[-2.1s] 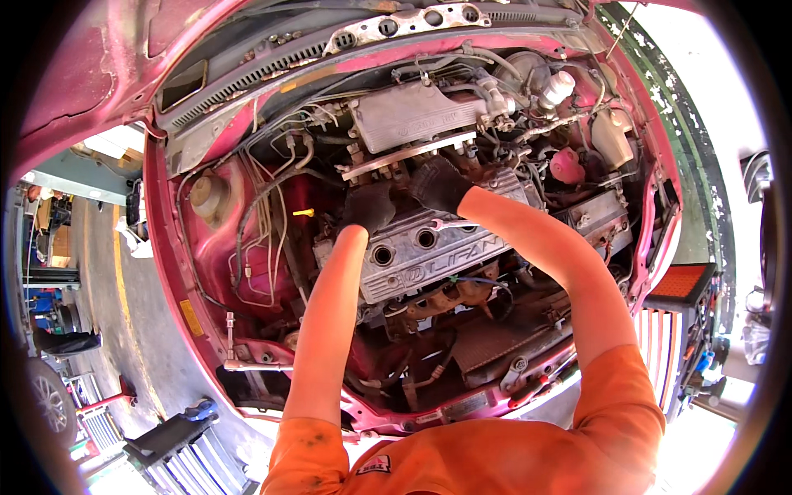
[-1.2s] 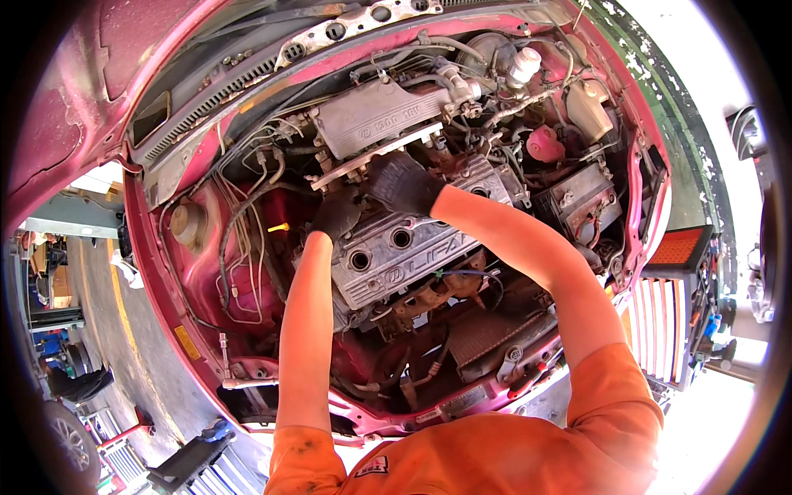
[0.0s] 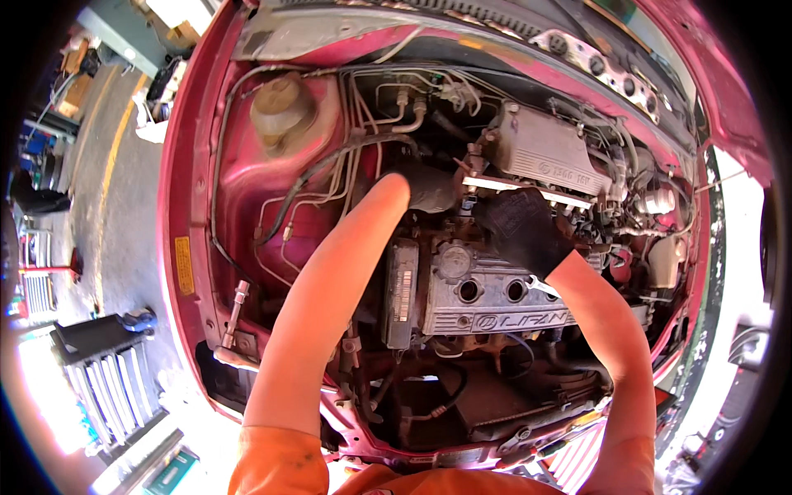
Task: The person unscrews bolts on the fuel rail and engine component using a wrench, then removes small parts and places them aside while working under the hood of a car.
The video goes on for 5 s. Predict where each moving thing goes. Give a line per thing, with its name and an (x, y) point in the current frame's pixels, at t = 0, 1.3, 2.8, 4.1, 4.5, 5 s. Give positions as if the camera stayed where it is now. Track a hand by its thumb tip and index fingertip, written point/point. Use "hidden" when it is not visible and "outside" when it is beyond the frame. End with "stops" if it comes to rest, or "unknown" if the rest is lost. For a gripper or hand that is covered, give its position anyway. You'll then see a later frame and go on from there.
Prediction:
small silver combination wrench: (544, 287) (544, 287) (484, 180) (474, 213) (480, 193) hidden
medium silver wrench: hidden (633, 274) (512, 182) (512, 206) (513, 207) (498, 222)
left hand: (432, 182)/(438, 168) (477, 211)/(469, 207) (429, 205)/(446, 203) (463, 194)/(460, 193) (413, 213)/(422, 212) (433, 211)/(447, 208)
right hand: (492, 230)/(486, 219) (658, 279)/(655, 269) (504, 203)/(488, 188) (510, 218)/(505, 213) (520, 205)/(513, 192) (507, 215)/(502, 201)

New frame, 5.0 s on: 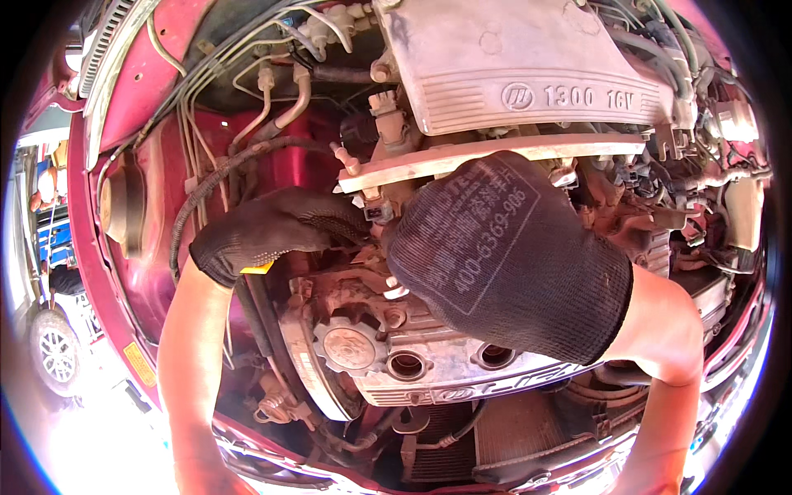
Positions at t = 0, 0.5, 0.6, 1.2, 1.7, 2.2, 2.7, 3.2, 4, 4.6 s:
small silver combination wrench: hidden hidden hidden (706, 227) (707, 185) (679, 187) (675, 214) hidden hidden hidden
medium silver wrench: (397, 287) (350, 286) (411, 268) hidden (760, 266) (729, 182) (681, 172) (685, 181) hidden hidden
left hand: (328, 249)/(364, 226) (320, 253)/(345, 241) (330, 252)/(342, 244) (328, 252)/(361, 239) (327, 247)/(362, 234) (314, 225)/(343, 208) (627, 236)/(635, 213) (640, 221)/(626, 197) (644, 199)/(616, 170) (664, 195)/(636, 152)
right hand: (432, 251)/(398, 235) (391, 272)/(353, 258) (445, 257)/(404, 238) (739, 248)/(741, 228) (691, 225)/(692, 192) (679, 178)/(673, 169) (656, 192)/(656, 161) (657, 197)/(660, 166) unknown

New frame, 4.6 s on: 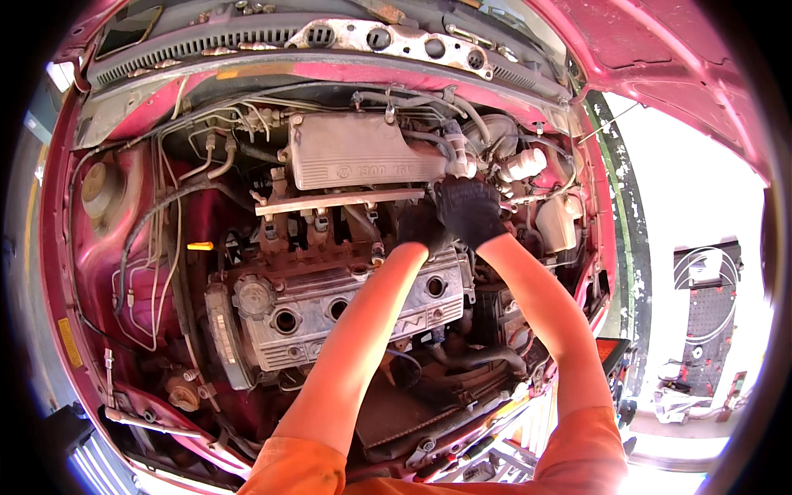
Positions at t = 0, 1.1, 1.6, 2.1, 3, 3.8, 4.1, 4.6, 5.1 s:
medium silver wrench: hidden (544, 281) (527, 314) stops
long silver combination wrench: hidden (545, 413) (545, 413) (545, 413) (629, 350) (435, 145) (429, 151) (441, 151) (505, 164)
left hand: (454, 222)/(434, 201) (417, 249)/(402, 203) (408, 244)/(404, 213) (404, 229)/(405, 213) (435, 251)/(414, 186) (449, 263)/(414, 205) (449, 260)/(417, 204) (452, 259)/(423, 212) (504, 203)/(487, 187)
right hand: (437, 191)/(447, 193) (536, 281)/(546, 266) (524, 293)/(533, 292) (562, 380)/(562, 375) (604, 350)/(601, 347) (460, 174)/(444, 158) (441, 171)/(435, 156) (459, 176)/(456, 170) (498, 191)/(492, 185)

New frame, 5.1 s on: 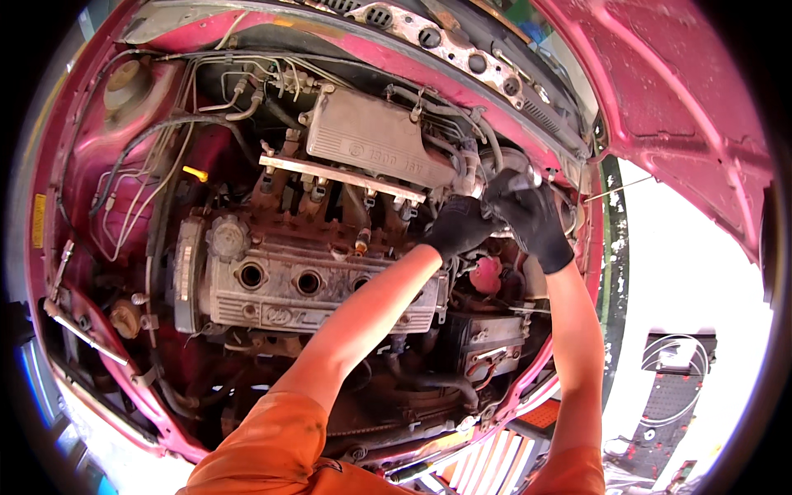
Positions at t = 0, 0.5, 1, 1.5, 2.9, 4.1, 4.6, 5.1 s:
small silver combination wrench: hidden (499, 224) (459, 237) (446, 243) (472, 429) hidden hidden (446, 234)
long silver combination wrench: (517, 188) (513, 213) (520, 219) (521, 241) (453, 444) hidden hidden hidden
left hand: (504, 233)/(491, 214) (510, 227)/(507, 227) (508, 238)/(503, 236) (504, 242)/(498, 235) (484, 398)/(503, 391) (405, 234)/(420, 212) (408, 238)/(408, 230) (413, 241)/(415, 228)
right hand: (503, 215)/(499, 207) (521, 177)/(524, 171) (539, 199)/(547, 203) (528, 236)/(538, 240) (455, 443)/(446, 451) (418, 239)/(425, 210) (437, 219)/(446, 213) (467, 235)/(474, 229)

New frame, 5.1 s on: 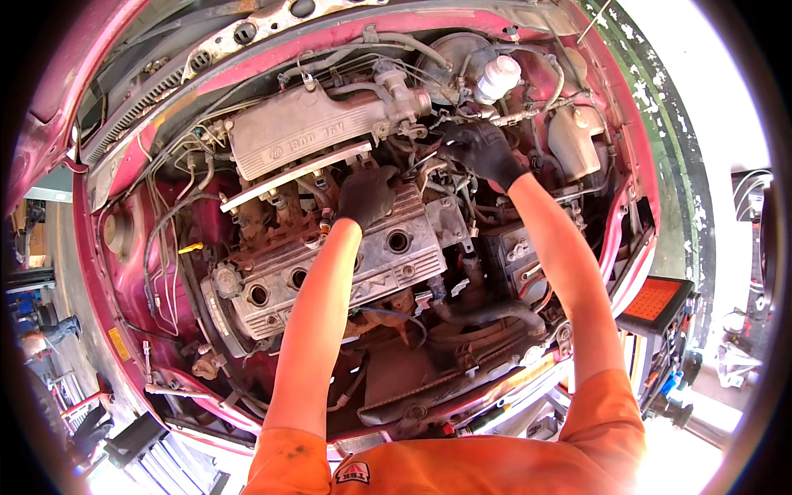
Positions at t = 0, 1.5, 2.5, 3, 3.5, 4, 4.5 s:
small silver combination wrench: (421, 162) (399, 169) (605, 183) (500, 170) (508, 171) (497, 169) (507, 170)
left hand: (394, 186)/(392, 172) (389, 187)/(390, 169) (386, 167)/(384, 164) (371, 172)/(364, 169) (375, 162)/(370, 163) (374, 161)/(376, 152) (394, 154)/(395, 146)
right hand: (438, 152)/(445, 141) (423, 164)/(414, 152) (585, 207)/(577, 199) (510, 187)/(511, 189) (515, 188)/(515, 191) (505, 195)/(508, 193) (515, 191)/(517, 192)

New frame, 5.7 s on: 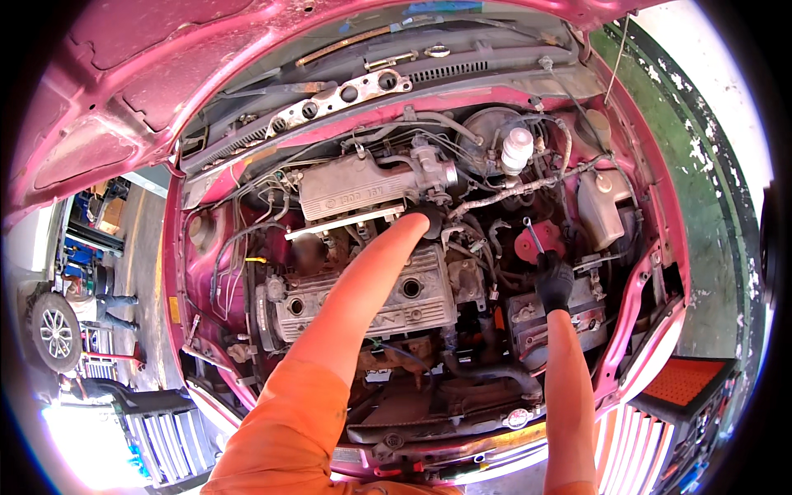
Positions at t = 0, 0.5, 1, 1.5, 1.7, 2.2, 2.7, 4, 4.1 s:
left hand: (441, 220)/(447, 214) (443, 221)/(444, 212) (436, 226)/(436, 220) (433, 226)/(430, 224) (433, 228)/(431, 224) (431, 226)/(430, 225) (434, 231)/(442, 225) (417, 230)/(415, 232) (431, 230)/(428, 232)

